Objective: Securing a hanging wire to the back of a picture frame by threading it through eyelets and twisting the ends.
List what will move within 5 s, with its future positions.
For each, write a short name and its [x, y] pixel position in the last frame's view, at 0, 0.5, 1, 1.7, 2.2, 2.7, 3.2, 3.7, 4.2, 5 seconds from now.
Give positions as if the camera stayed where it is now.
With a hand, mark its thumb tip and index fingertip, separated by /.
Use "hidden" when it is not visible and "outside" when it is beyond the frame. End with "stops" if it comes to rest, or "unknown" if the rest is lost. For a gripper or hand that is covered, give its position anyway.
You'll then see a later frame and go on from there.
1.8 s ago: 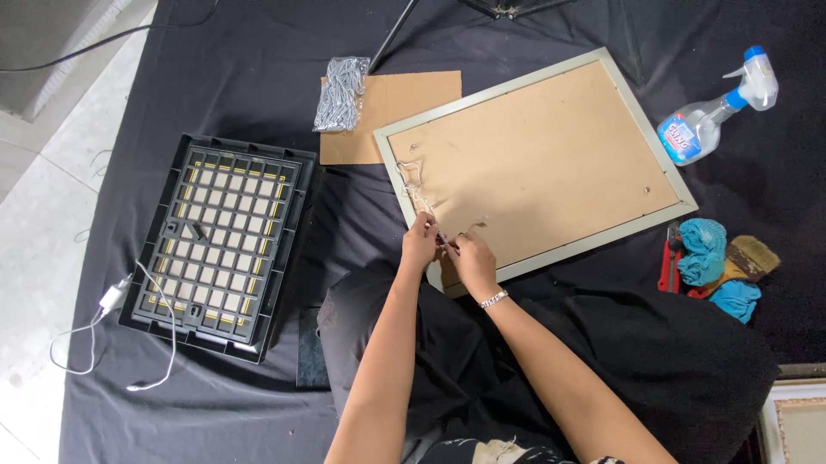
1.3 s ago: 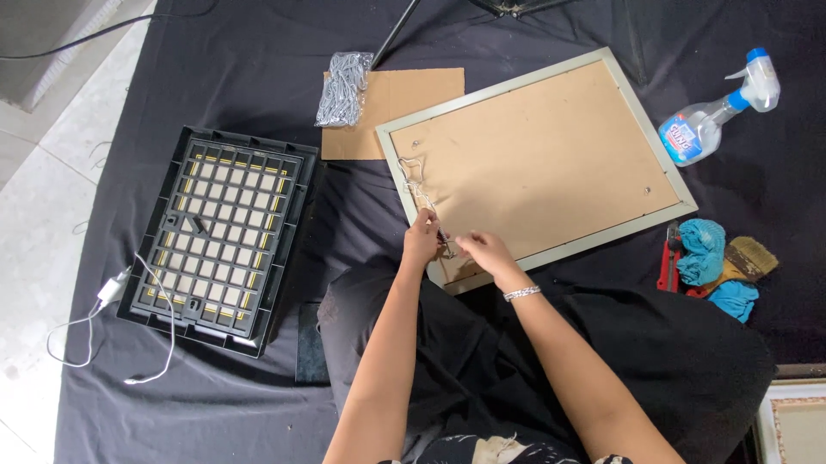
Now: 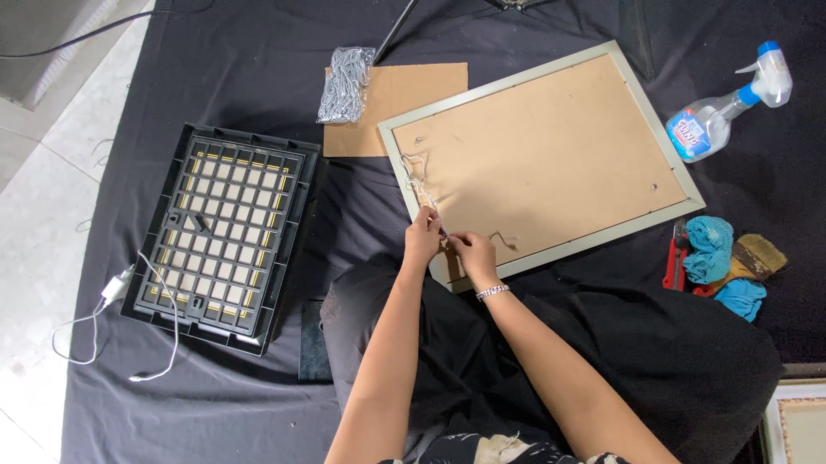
right hand: [450, 238]/[451, 238] [436, 251]/[449, 247] [451, 244]/[456, 246] [461, 245]/[465, 257] [459, 245]/[460, 237] [456, 239]/[460, 235] [457, 247]/[454, 244] [449, 251]/[456, 248] [456, 247]/[458, 256] [465, 242]/[463, 233]

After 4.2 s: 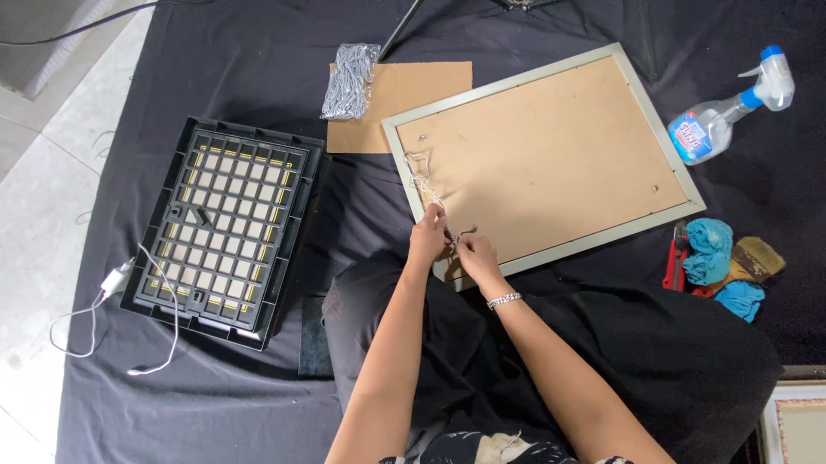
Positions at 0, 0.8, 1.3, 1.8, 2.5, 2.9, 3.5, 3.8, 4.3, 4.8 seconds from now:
right hand: [457, 246]/[459, 255] [466, 242]/[465, 232] [456, 240]/[464, 237] [456, 247]/[455, 240] [452, 245]/[460, 242] [452, 245]/[456, 257] [485, 226]/[493, 222] [452, 242]/[455, 233] [453, 237]/[458, 232] [445, 240]/[447, 239]

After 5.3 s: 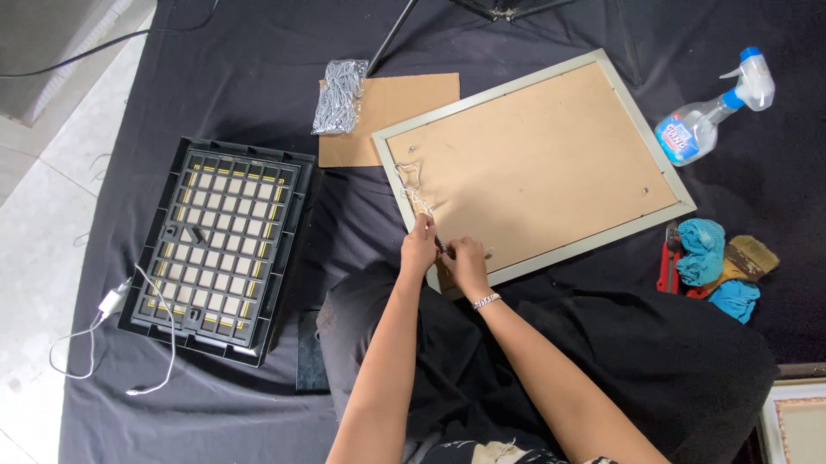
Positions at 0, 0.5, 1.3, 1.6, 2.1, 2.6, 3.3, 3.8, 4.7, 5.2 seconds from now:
right hand: [442, 257]/[447, 251] [443, 256]/[450, 258] [442, 252]/[444, 241] [440, 252]/[447, 248] [451, 247]/[456, 246] [439, 254]/[442, 252] [437, 261]/[444, 255] [441, 253]/[450, 250] [446, 257]/[451, 261] [443, 261]/[454, 269]

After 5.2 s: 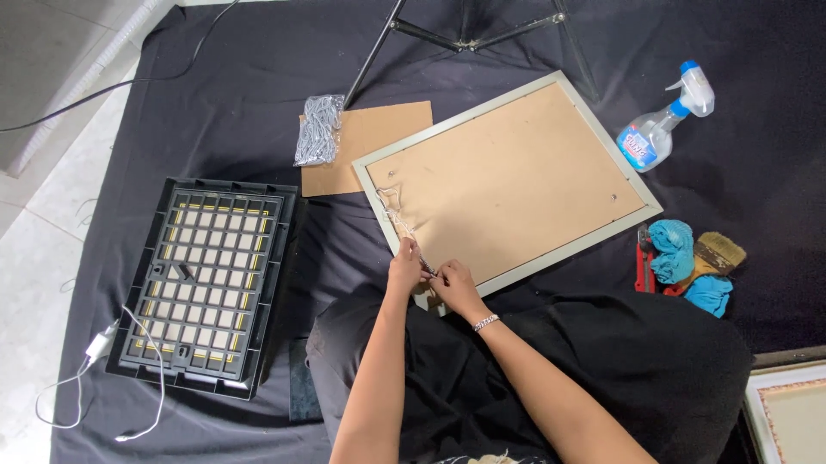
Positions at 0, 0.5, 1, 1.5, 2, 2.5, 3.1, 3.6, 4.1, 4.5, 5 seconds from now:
left hand: [415, 250]/[419, 250] [413, 249]/[417, 249] [417, 250]/[421, 251] [416, 251]/[419, 250] [420, 251]/[421, 253] [418, 252]/[421, 252] [415, 251]/[418, 251] [419, 248]/[420, 250] [416, 248]/[419, 249] [423, 248]/[425, 248] [419, 271]/[418, 244]
right hand: [432, 280]/[443, 288] [435, 267]/[435, 273] [453, 268]/[456, 269] [454, 272]/[458, 272] [457, 270]/[462, 269] [458, 269]/[465, 270] [433, 273]/[435, 267] [445, 267]/[440, 263] [441, 277]/[437, 266] [436, 273]/[439, 268] [435, 269]/[437, 266]

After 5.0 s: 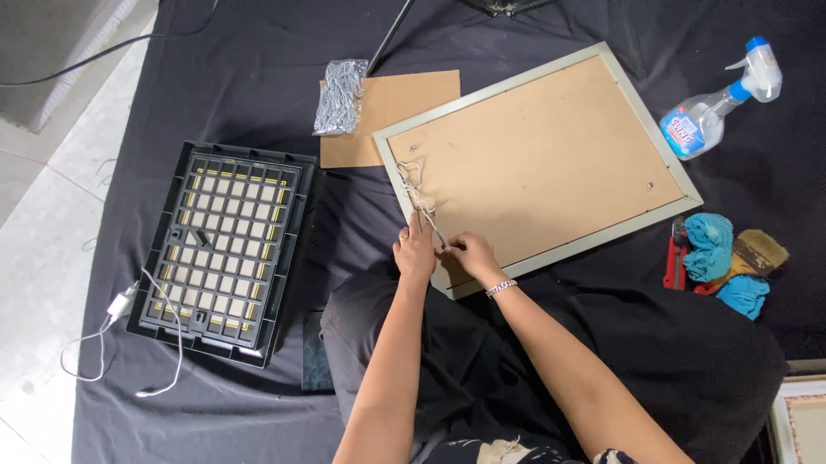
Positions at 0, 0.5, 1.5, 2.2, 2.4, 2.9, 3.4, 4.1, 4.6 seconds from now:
left hand: [431, 251]/[430, 223] [429, 226]/[431, 221] [442, 234]/[441, 233] [440, 234]/[441, 235] [439, 233]/[441, 233] [430, 229]/[434, 231] [440, 245]/[435, 243] [437, 243]/[435, 238] [437, 241]/[437, 233]

